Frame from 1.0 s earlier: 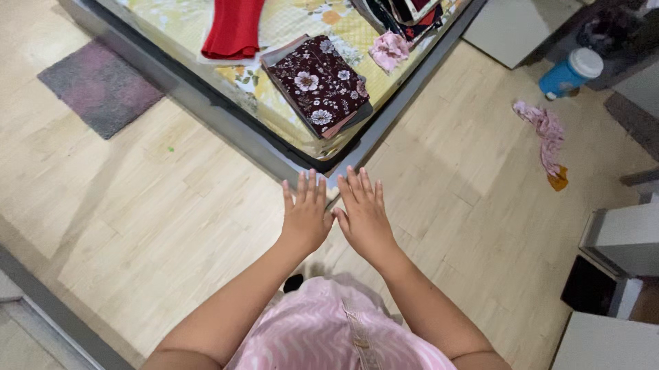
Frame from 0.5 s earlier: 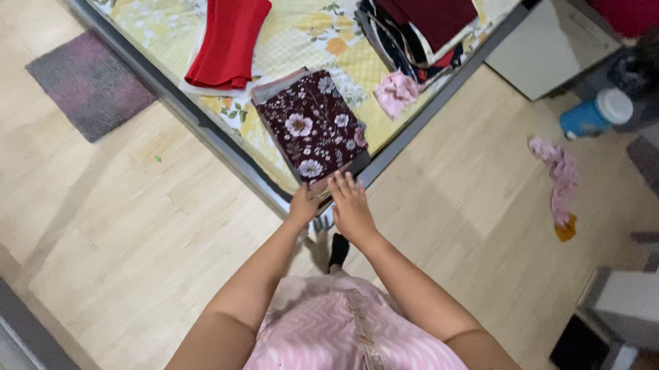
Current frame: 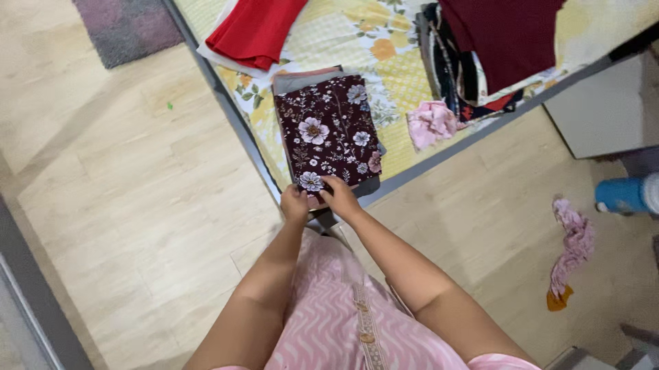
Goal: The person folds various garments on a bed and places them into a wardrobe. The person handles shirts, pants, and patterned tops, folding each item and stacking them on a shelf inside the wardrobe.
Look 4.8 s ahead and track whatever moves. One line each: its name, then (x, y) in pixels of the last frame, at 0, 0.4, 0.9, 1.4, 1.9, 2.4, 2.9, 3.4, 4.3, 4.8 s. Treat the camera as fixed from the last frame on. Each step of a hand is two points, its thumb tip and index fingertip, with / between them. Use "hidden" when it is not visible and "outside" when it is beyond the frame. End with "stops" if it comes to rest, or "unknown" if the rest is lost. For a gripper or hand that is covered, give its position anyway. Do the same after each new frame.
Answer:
folded maroon floral and grey garments: (328, 134) (328, 132) (327, 126) (328, 149) (202, 158) outside outside hidden hidden hidden
left hand: (304, 193)/(296, 187) (316, 188)/(313, 188) (306, 170)/(310, 168) (316, 156)/(321, 152) (214, 209)/(222, 196) outside outside unknown
right hand: (321, 192)/(322, 177) (301, 182)/(318, 170) (327, 169)/(325, 166) (303, 214)/(300, 203) (289, 296)/(241, 260) outside outside unknown

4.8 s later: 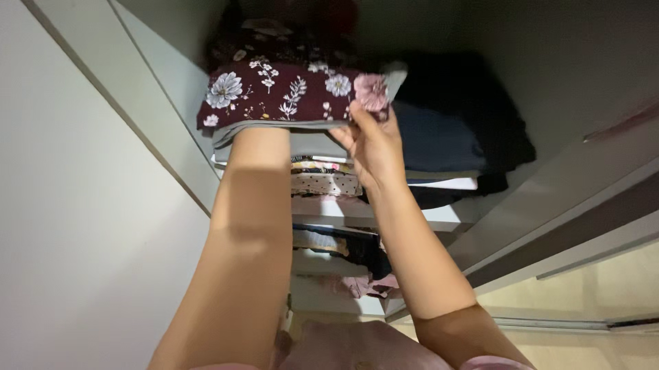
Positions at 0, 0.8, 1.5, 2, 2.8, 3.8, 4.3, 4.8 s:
folded maroon floral and grey garments: (293, 77) (302, 86) (301, 85) (293, 89) (297, 99) (302, 97) stops
left hand: (245, 53)/(264, 41) (212, 64)/(220, 60) (221, 92)/(235, 70) (238, 93)/(241, 90) (226, 108)/(237, 98) (254, 166)/(260, 148) (335, 256)/(323, 223) (407, 361)/(403, 317)
right hand: (356, 104)/(359, 93) (372, 109)/(369, 94) (406, 63)/(376, 71) (357, 54)/(355, 30) (347, 55)/(351, 43) (350, 168)/(331, 134) (356, 290)/(352, 246) outside/(421, 342)

